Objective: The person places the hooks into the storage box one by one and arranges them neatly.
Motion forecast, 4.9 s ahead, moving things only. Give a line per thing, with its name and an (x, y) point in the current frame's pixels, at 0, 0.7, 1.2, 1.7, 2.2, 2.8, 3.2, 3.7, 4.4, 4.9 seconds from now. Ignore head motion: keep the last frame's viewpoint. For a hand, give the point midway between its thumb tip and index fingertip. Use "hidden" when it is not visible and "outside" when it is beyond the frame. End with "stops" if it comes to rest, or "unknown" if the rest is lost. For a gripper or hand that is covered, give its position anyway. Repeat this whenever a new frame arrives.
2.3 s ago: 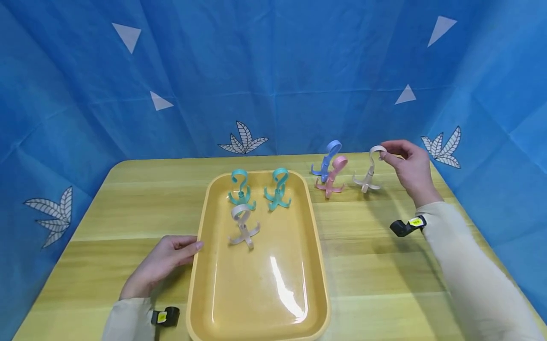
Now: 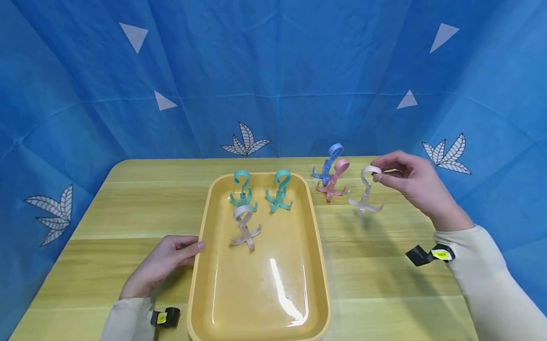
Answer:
beige plastic hook: (368, 192) (346, 201) (334, 205) (319, 214) (298, 218) (286, 219) stops
right hand: (374, 170) (355, 179) (339, 184) (323, 193) (300, 199) (289, 203) (290, 204) (292, 205) (299, 200) (313, 191)

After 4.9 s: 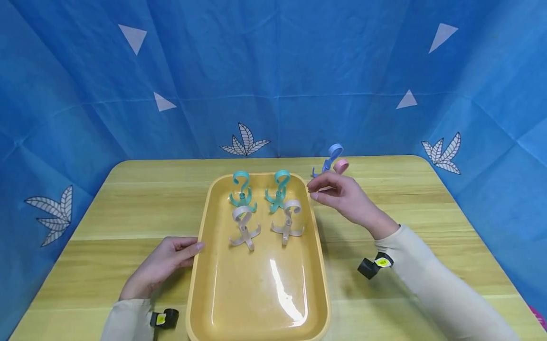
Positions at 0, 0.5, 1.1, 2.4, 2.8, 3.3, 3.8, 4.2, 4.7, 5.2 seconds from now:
pink plastic hook: (339, 170) (339, 170) (339, 170) (336, 179) (337, 181) (342, 186) (343, 194) (343, 195) (342, 205) (329, 227)
right hand: (312, 191) (326, 176) (340, 160) (342, 161) (344, 162) (350, 168) (350, 177) (351, 180) (351, 190) (337, 214)

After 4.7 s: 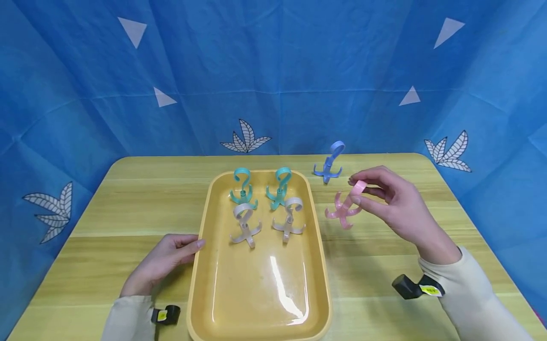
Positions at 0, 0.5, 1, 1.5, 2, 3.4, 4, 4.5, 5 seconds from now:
pink plastic hook: (347, 204) (335, 226) (309, 242) (279, 249) (268, 251) (252, 266) stops
right hand: (354, 189) (340, 213) (309, 232) (277, 239) (266, 242) (247, 257) (257, 246) (280, 224) (309, 206)

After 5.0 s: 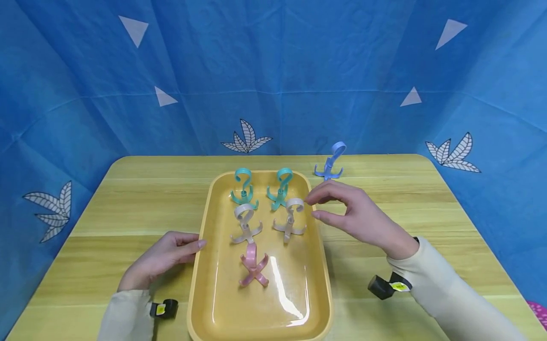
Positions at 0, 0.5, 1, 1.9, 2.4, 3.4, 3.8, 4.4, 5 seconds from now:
blue plastic hook: (330, 163) (330, 163) (330, 163) (330, 163) (330, 163) (331, 162) (332, 163) (340, 166) (344, 172)
right hand: (311, 207) (334, 187) (339, 180) (343, 154) (339, 144) (337, 143) (336, 145) (343, 147) (351, 153)

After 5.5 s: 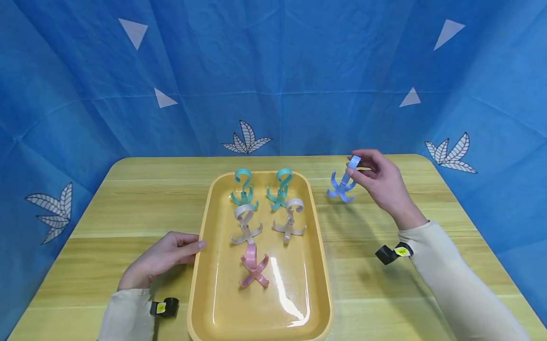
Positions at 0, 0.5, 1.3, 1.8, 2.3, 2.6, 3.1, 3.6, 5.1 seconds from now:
blue plastic hook: (345, 180) (348, 190) (352, 203) (349, 213) (342, 226) (332, 235) (314, 248) (301, 259) (291, 265)
right hand: (351, 162) (355, 171) (358, 185) (356, 197) (349, 213) (340, 224) (323, 237) (304, 249) (293, 257)

